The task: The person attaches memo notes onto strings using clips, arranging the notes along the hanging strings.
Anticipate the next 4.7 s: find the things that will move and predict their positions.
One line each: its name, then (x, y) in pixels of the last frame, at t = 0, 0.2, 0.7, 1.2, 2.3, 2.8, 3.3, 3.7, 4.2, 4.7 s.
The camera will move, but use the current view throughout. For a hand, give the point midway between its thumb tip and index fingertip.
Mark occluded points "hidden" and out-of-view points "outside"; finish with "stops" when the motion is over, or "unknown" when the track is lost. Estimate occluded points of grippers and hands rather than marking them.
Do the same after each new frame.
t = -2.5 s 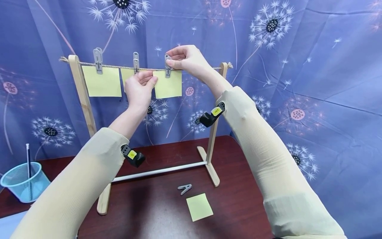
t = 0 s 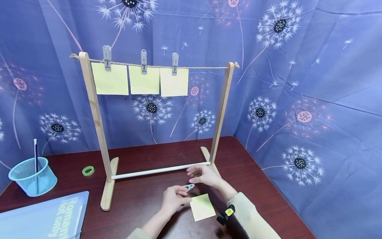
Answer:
yellow memo note: (202, 207) (202, 207) (202, 207) (202, 207) (196, 207) (191, 205) (188, 207) (186, 207) (186, 198) (186, 185)
gray plastic clip: (189, 188) (189, 188) (189, 188) (188, 187) (187, 187) (187, 187) (187, 188) (188, 187) (191, 178) (199, 164)
left hand: (191, 196) (192, 199) (195, 204) (195, 206) (190, 209) (186, 206) (184, 205) (181, 203) (181, 195) (180, 181)
right hand: (189, 177) (190, 180) (189, 187) (190, 190) (187, 190) (187, 190) (188, 191) (187, 190) (190, 179) (197, 162)

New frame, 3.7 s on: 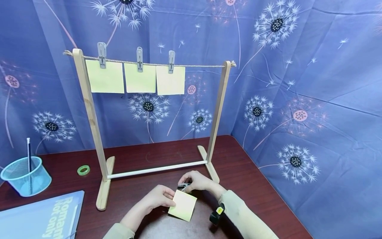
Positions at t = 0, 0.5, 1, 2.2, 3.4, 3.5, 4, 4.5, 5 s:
yellow memo note: (183, 206) (182, 197) (182, 183) (202, 113) (204, 83) stops
gray plastic clip: (184, 186) (188, 177) (195, 163) (211, 68) (204, 60) (204, 61) (204, 63) stops
left hand: (178, 203) (178, 194) (177, 180) (193, 108) (195, 77) stops
right hand: (183, 189) (187, 178) (194, 161) (213, 65) (204, 53) (204, 53) (204, 57) stops

